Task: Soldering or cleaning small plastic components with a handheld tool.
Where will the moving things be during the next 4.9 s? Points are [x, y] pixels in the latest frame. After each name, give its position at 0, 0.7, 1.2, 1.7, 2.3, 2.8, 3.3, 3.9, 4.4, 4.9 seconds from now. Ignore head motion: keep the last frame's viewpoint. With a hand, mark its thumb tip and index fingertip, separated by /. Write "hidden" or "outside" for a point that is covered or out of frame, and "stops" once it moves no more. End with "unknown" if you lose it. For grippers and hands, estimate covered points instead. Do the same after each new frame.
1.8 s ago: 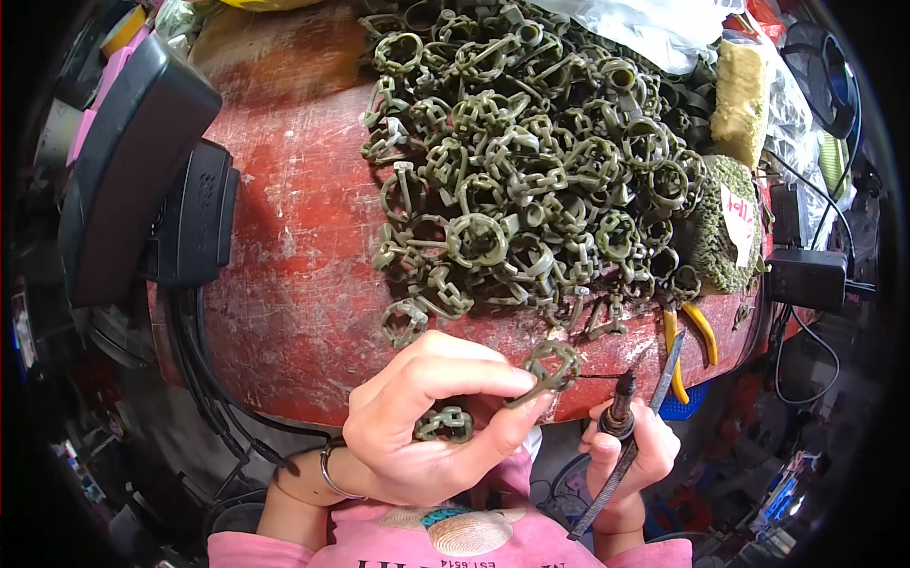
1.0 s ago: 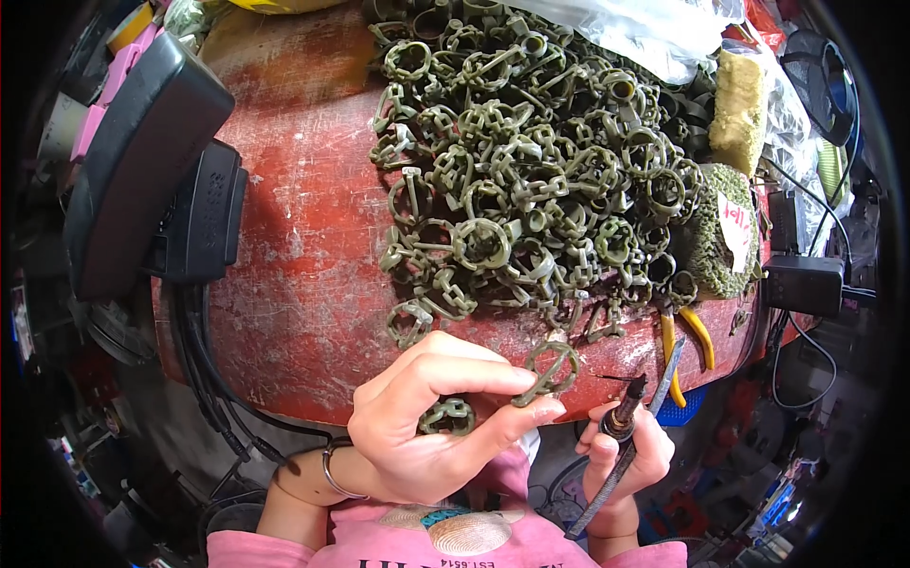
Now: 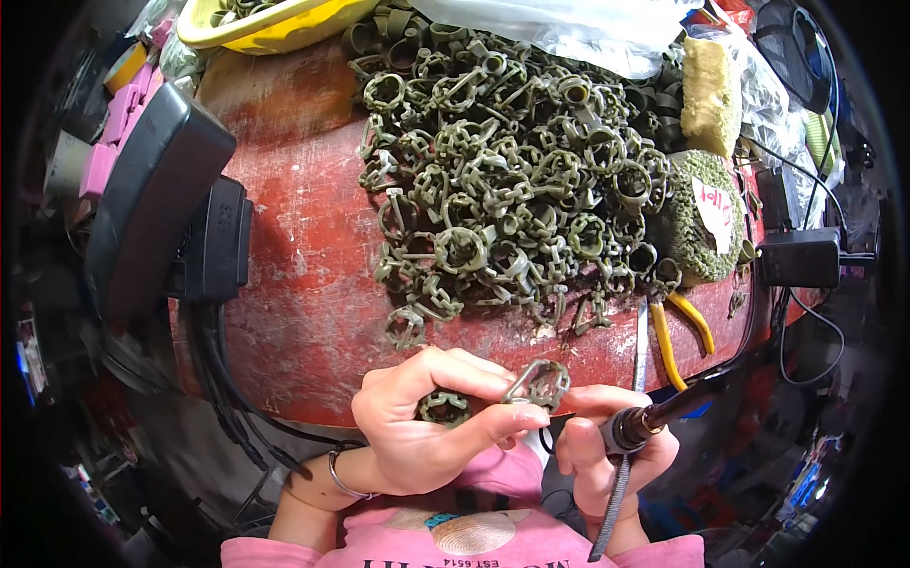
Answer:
green chain-pattern plastic ring: [539, 386] [560, 397] [566, 401] [566, 401] [563, 405] [559, 403] [563, 405] [565, 401] [565, 398] [580, 403]
green chain-link plastic piece: [444, 408] [454, 418] [457, 419] [464, 426] [472, 434] [469, 433] [466, 427] [461, 420] [465, 427] [481, 441]
left hand: [527, 407]/[493, 383] [534, 414]/[526, 383] [535, 407]/[536, 384] [517, 405]/[551, 386] [510, 402]/[547, 395] [518, 405]/[533, 397] [520, 406]/[541, 407] [548, 415]/[535, 374] [541, 411]/[542, 381] [542, 418]/[561, 394]
right hand: [557, 428]/[577, 397] [559, 435]/[574, 403] [557, 442]/[574, 408] [561, 435]/[575, 407] [560, 437]/[573, 408] [551, 434]/[563, 403] [558, 435]/[571, 404] [548, 436]/[563, 403] [556, 430]/[563, 403] [582, 432]/[587, 404]

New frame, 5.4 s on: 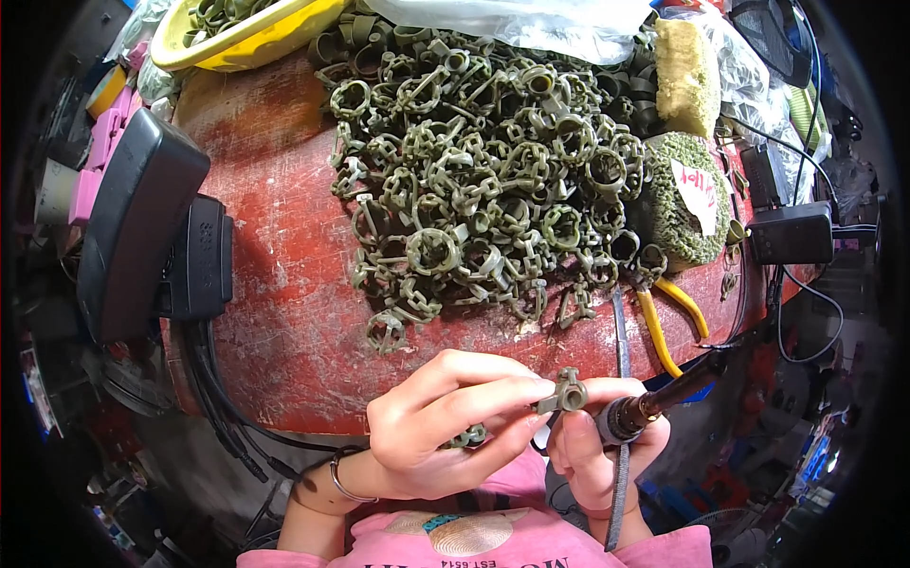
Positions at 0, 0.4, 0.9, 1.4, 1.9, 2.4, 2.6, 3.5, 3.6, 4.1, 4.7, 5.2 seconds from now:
black soldering iron: [634, 413] [629, 405] [647, 419] [631, 414] [627, 416] [643, 367] [610, 337] [639, 424] [641, 422] [634, 423] [644, 430] [638, 412]
flat metal file blade: [624, 437] [623, 437] [634, 440] [623, 436] [620, 436] [637, 422] [616, 393] [627, 436] [628, 435] [622, 434] [631, 443] [643, 439]
green chain-pattern plastic ring: [566, 392] [570, 391] [578, 398] [574, 395] [563, 402] [508, 377] [478, 386] [474, 419] [477, 420] [478, 416] [485, 420] [480, 406]
green plastic ring with round socket: [574, 305] [574, 305] [574, 305] [574, 305] [574, 305] [574, 305] [572, 316] [551, 409] [555, 409] [541, 408] [552, 405] [539, 380]
green chain-link plastic piece: [466, 436] [463, 435] [460, 434] [456, 434] [464, 451] [421, 393] [422, 417] [442, 423] stops
left hand: [534, 413]/[539, 383] [534, 413]/[548, 388] [535, 431]/[555, 408] [543, 437]/[534, 394] [541, 441]/[536, 418] [478, 393]/[510, 332] [432, 376]/[501, 340] [540, 435]/[521, 401] [541, 433]/[523, 399] [537, 423]/[514, 391] [533, 417]/[525, 387] [520, 397]/[510, 377]
right hand: [556, 421]/[564, 390] [548, 420]/[566, 390] [566, 430]/[579, 404] [556, 428]/[586, 397] [555, 424]/[585, 398] [592, 352]/[615, 312] [578, 340]/[595, 320] [561, 431]/[567, 411] [562, 430]/[566, 413] [554, 434]/[564, 415] [556, 431]/[565, 414] [592, 441]/[614, 378]

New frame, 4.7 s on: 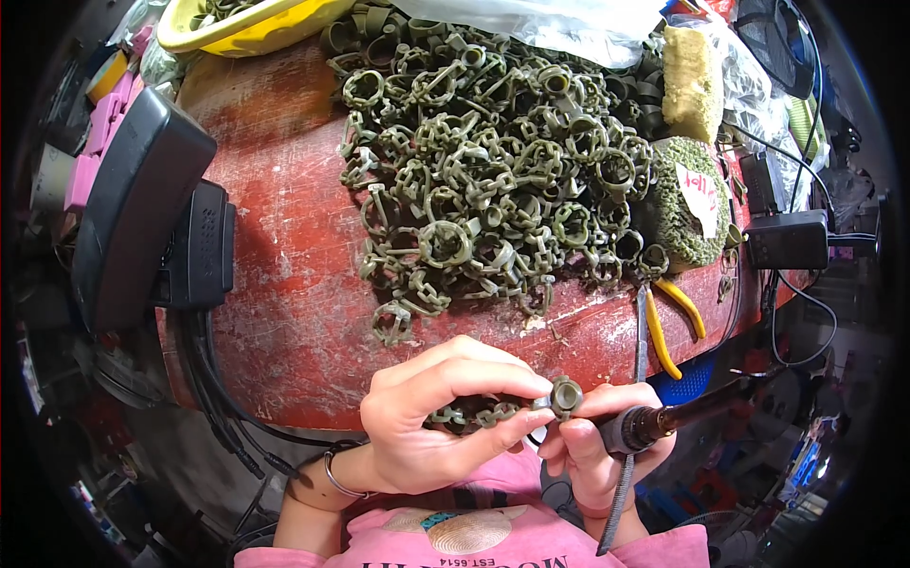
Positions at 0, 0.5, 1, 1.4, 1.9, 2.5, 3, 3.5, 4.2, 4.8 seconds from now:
black soldering iron: [647, 425] [638, 408] [608, 406] stops
green chain-pattern plastic ring: [492, 413] [487, 399] [474, 387] [471, 391] [471, 389] stops
green plastic ring with round socket: [562, 398] [550, 372] [537, 349] [535, 346] [536, 343] [536, 343] [535, 342] stops
green chain-link plastic piece: [451, 417] [448, 413] [439, 406] stops
left hand: [539, 411]/[533, 380] [527, 391]/[518, 370] [499, 371]/[497, 353] [497, 374]/[495, 357] [508, 380]/[502, 345] [498, 372]/[496, 356] unknown
right hand: [561, 426]/[569, 409] [594, 436]/[614, 375] [580, 424]/[605, 395] [560, 431]/[603, 395] [558, 433]/[604, 391] [572, 429]/[603, 400] [560, 433]/[603, 394] [560, 433]/[604, 392] [561, 428]/[605, 388] [562, 425]/[606, 390]

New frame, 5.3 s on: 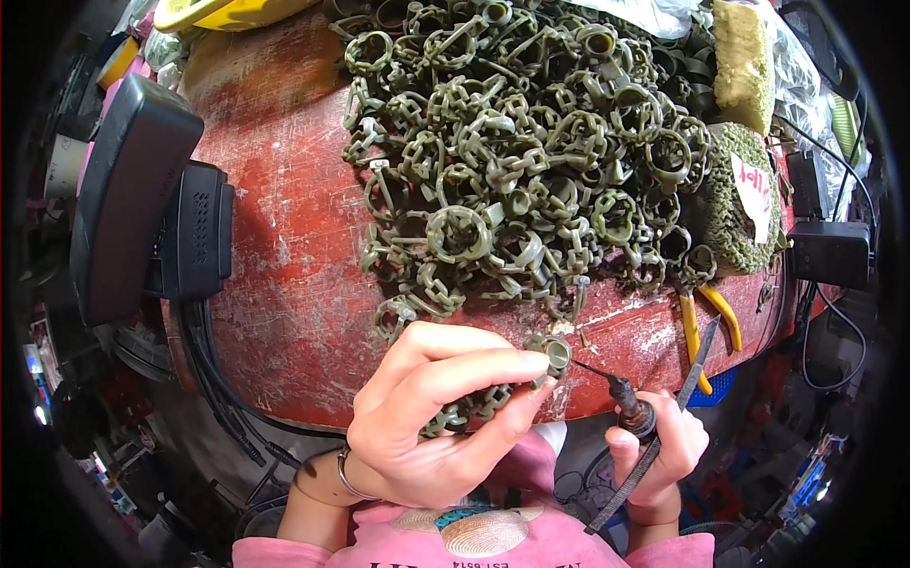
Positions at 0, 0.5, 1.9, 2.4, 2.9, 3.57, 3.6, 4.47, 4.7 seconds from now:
black soldering iron: [633, 412] [628, 412] [625, 415] [695, 408] [796, 209] [637, 410] [636, 410] [635, 406] [645, 406]
flat metal file blade: [657, 443] [656, 444] [653, 445] [697, 442] [796, 265] [663, 438] stops
green chain-pattern plastic ring: [489, 398] [488, 398] [485, 408] [489, 402] [471, 393] [477, 394] stops
left hand: [515, 385]/[514, 365] [515, 384]/[514, 362] [530, 396]/[529, 361] [534, 397]/[528, 363] [517, 380]/[506, 353] [501, 378]/[494, 357] [501, 378]/[495, 357] [504, 381]/[501, 354] [515, 388]/[507, 352]
right hand: [582, 437]/[633, 399] [583, 433]/[632, 399] [579, 440]/[628, 400] [656, 419]/[674, 388] [795, 217]/[802, 233] [590, 437]/[642, 391] stops

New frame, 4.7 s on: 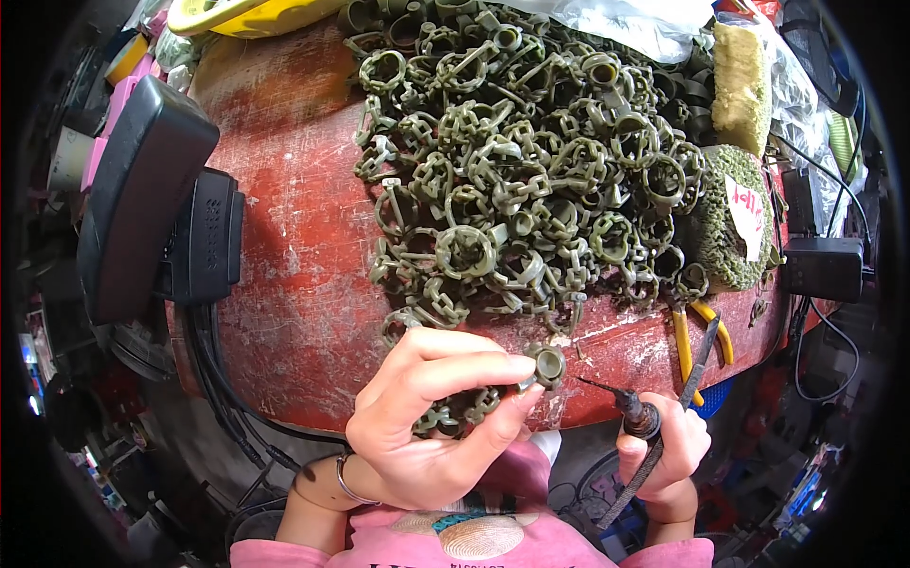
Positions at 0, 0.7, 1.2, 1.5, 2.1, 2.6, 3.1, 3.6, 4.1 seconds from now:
black soldering iron: [638, 416] [630, 413] [635, 416] [638, 424] [650, 430] [656, 433] [660, 435] [647, 436] [663, 433]
flat metal file blade: [658, 444] [657, 444] [652, 446] [639, 457] [639, 454] [641, 456] [646, 458] [633, 460] [643, 456]
green chain-pattern plastic ring: [481, 403] [484, 405] [486, 407] [486, 413] [485, 426] [491, 421] [496, 416] [484, 409] [498, 423]
green plastic ring with round socket: [546, 364] [551, 367] [554, 369] [555, 378] [569, 385] [574, 385] [579, 387] [569, 391] [578, 403]
green chain-link plastic piece: [439, 419] [442, 419] [444, 420] [444, 424] [449, 434] [446, 432] [443, 430] [440, 420] [449, 432]
right hand: [589, 441]/[636, 401] [586, 440]/[636, 400] [570, 455]/[600, 391] [548, 448]/[585, 376] [550, 440]/[580, 377] [556, 431]/[583, 385] [565, 443]/[587, 400] [556, 441]/[574, 399] [571, 436]/[588, 403]

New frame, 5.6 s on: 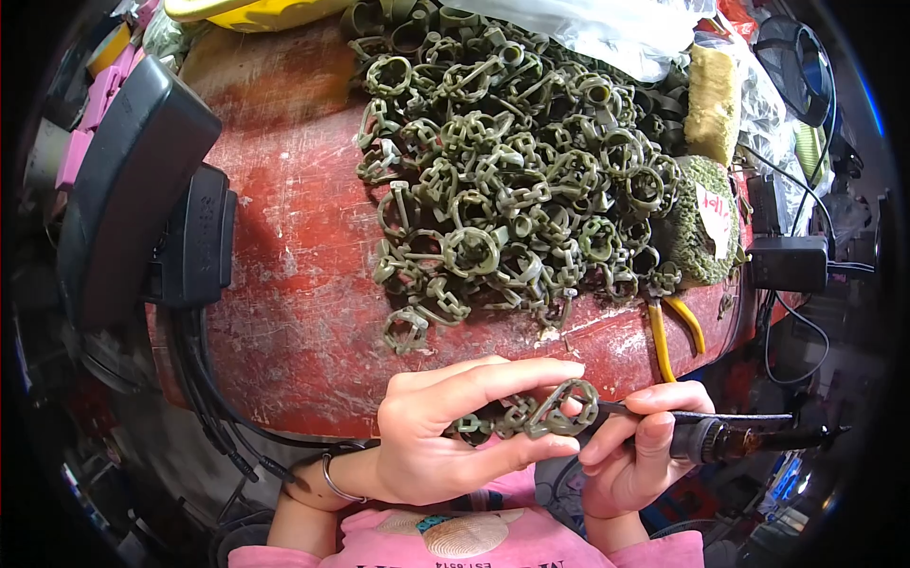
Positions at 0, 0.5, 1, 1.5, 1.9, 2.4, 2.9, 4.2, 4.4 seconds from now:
black soldering iron: [714, 440] [707, 428] [707, 413] [707, 417] [710, 417] [710, 418] [711, 419] [707, 411] [709, 418]
flat metal file blade: [697, 417] [682, 402] [677, 394] [682, 396] stops
right hand: [672, 421]/[629, 398] [668, 411]/[626, 391] [661, 396]/[617, 389] [666, 403]/[622, 386] [671, 395]/[628, 384] [668, 400]/[623, 386] [669, 401]/[627, 383] [663, 401]/[616, 391] [673, 399]/[626, 384]

